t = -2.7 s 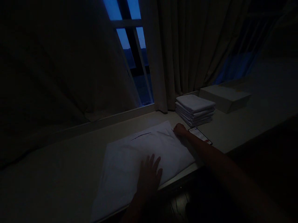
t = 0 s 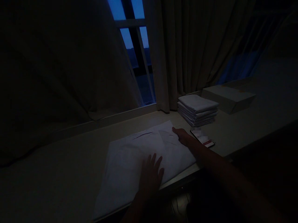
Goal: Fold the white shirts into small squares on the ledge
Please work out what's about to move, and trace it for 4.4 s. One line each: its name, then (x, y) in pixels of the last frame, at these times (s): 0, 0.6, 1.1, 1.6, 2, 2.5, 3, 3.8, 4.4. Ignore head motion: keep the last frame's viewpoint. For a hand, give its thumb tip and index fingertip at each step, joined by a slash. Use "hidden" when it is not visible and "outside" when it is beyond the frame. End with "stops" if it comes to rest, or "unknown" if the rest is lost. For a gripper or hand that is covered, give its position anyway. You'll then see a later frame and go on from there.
white shirt: (142, 162) (142, 163) (142, 162) (139, 162) (146, 157) (150, 153) (151, 153) (149, 153) (149, 155)
left hand: (161, 169)/(162, 157) (161, 169)/(162, 157) (161, 169)/(162, 157) (161, 167)/(161, 157) (169, 133)/(169, 129) (172, 128)/(169, 129) (173, 129)/(173, 129) (173, 130)/(171, 129) (170, 143)/(170, 136)

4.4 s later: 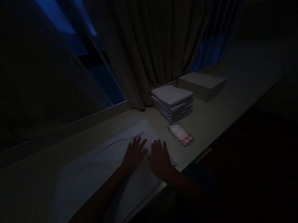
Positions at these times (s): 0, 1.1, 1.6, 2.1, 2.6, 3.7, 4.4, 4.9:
white shirt: (115, 175) (109, 189) (115, 185) (114, 186) (114, 183) (114, 182) (115, 198) (120, 190)
left hand: (145, 149)/(145, 140) (148, 149)/(145, 138) outside outside/(85, 207) (98, 215)/(91, 196) (96, 221)/(89, 203) (107, 202)/(106, 183) (110, 176)/(107, 163)
right hand: (147, 156)/(151, 145) (149, 165)/(155, 149) (151, 166)/(157, 149) (132, 187)/(136, 164) (124, 188)/(134, 164) (148, 157)/(154, 143) (135, 174)/(136, 156) (138, 156)/(139, 143)

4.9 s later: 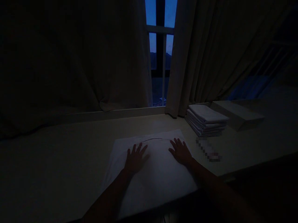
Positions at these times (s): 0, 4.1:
white shirt: (152, 168) (155, 151)
left hand: (149, 155)/(147, 145) (125, 147)/(120, 142)
right hand: (170, 149)/(172, 141) (180, 136)/(183, 139)

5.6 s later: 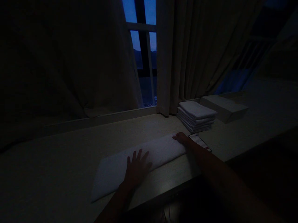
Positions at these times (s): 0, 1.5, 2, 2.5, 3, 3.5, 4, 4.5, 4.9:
left hand: (149, 163)/(147, 152) (152, 158)/(148, 150) (151, 153)/(150, 144) (153, 152)/(148, 143) (123, 161)/(115, 154) (115, 163)/(109, 156) stops
right hand: (173, 138)/(176, 139) (168, 153)/(172, 142) (152, 153)/(153, 143) (165, 141)/(167, 134) unknown

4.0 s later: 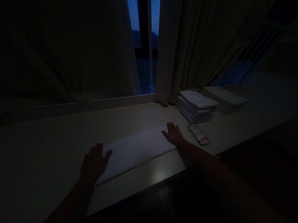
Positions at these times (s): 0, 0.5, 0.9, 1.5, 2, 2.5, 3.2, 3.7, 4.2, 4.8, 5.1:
white shirt: (138, 150) (138, 150) (139, 150) (140, 149) (137, 153) (140, 151) (142, 148) (141, 148) (140, 150) (139, 160) (138, 161)
left hand: (109, 152)/(102, 145) (110, 152)/(102, 145) (110, 152)/(102, 145) (115, 148)/(107, 140) (154, 155)/(150, 142) (149, 154)/(150, 142) (118, 162)/(109, 152) (110, 166)/(100, 156) (84, 170)/(87, 171) (95, 173)/(91, 175) (97, 160)/(93, 163)

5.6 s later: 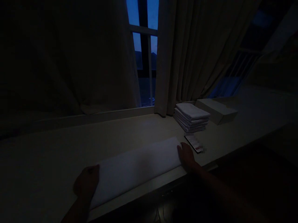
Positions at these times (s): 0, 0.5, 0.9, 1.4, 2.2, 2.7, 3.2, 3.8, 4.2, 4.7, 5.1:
left hand: (98, 166)/(94, 169) (95, 168)/(94, 171) (95, 168)/(94, 173) (99, 163)/(97, 163) (97, 163)/(96, 166) (127, 177)/(123, 163) (118, 178)/(104, 168) (117, 178)/(109, 167) stops
right hand: (179, 145)/(181, 142) (174, 139)/(177, 141) (174, 139)/(177, 141) (174, 139)/(177, 141) (174, 139)/(177, 141) (174, 139)/(177, 141) (174, 139)/(178, 141) (127, 179)/(127, 163) (161, 151)/(159, 143) (172, 137)/(172, 132) (174, 142)/(172, 138)

